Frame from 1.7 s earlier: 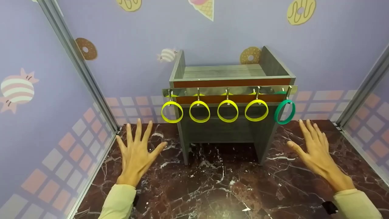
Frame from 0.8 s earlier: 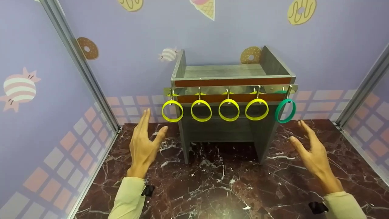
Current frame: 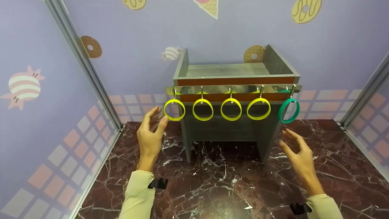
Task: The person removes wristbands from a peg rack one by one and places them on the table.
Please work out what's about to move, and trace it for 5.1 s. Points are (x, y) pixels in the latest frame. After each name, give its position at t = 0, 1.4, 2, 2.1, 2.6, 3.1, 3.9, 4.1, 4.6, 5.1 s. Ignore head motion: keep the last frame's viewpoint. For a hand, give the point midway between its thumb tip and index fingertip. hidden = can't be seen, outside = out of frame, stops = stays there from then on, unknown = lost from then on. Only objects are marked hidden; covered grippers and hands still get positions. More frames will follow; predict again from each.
yellow wristband: (174, 110) (174, 110) (174, 110) (174, 110) (174, 111) (168, 126) (170, 144) (170, 145) (172, 151) (176, 159)
left hand: (161, 110) (165, 110) (162, 109) (162, 108) (160, 108) (155, 124) (159, 143) (159, 145) (161, 150) (166, 157)
right hand: (281, 133) (268, 143) stops

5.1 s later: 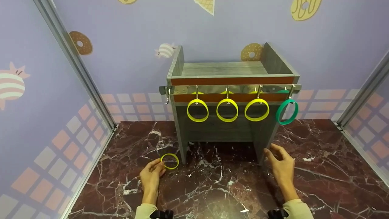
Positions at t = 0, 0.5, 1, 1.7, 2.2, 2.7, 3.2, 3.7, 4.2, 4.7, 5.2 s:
left hand: (160, 158) (161, 161) (161, 163) (160, 160) (168, 148) (176, 127) (185, 114) (188, 113) (186, 110) (185, 110) (180, 117)

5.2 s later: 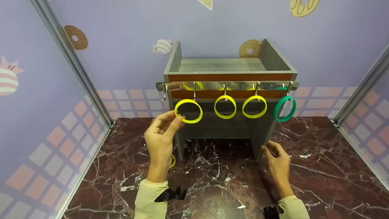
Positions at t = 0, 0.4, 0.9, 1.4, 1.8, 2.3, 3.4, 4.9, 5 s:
yellow wristband: (188, 111) (181, 122) (167, 128) (162, 132) (158, 137) (156, 146) (149, 156) stops
left hand: (177, 114) (171, 124) (158, 131) (153, 134) (150, 138) (148, 146) (140, 156) (146, 146) (150, 143)

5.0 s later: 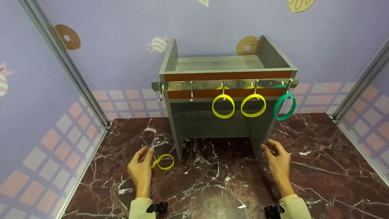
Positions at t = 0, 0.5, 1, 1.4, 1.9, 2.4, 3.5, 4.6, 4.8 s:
green wristband: (284, 107) (284, 107) (284, 107) (284, 107) (284, 107) (284, 107) (284, 107) (300, 108) (305, 111)
left hand: (148, 145) (165, 136) (174, 136) stops
right hand: (262, 140) (261, 140) (261, 140) (261, 141) (263, 143) (278, 127) (288, 111) (308, 111) (313, 115)

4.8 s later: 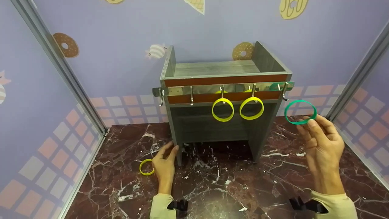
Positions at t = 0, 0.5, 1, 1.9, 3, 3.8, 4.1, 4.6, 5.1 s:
green wristband: (300, 113) (300, 122) (288, 135) (272, 155) (267, 163) stops
right hand: (308, 116) (307, 127) (295, 137) (279, 153) (273, 161) (274, 159) (273, 153) (270, 143) (264, 136)

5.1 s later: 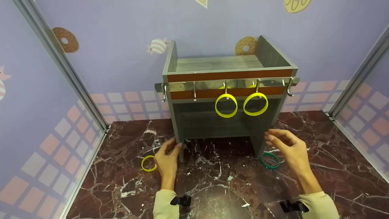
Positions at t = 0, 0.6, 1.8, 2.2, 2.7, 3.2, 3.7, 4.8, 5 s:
yellow wristband: (256, 104) (256, 104) (257, 105) (259, 104) (265, 106) (272, 111) (275, 118) (288, 127) (289, 129)
right hand: (267, 132) (264, 117) (262, 107) (267, 105) (273, 107) (278, 112) (281, 120) (293, 130) (294, 131)

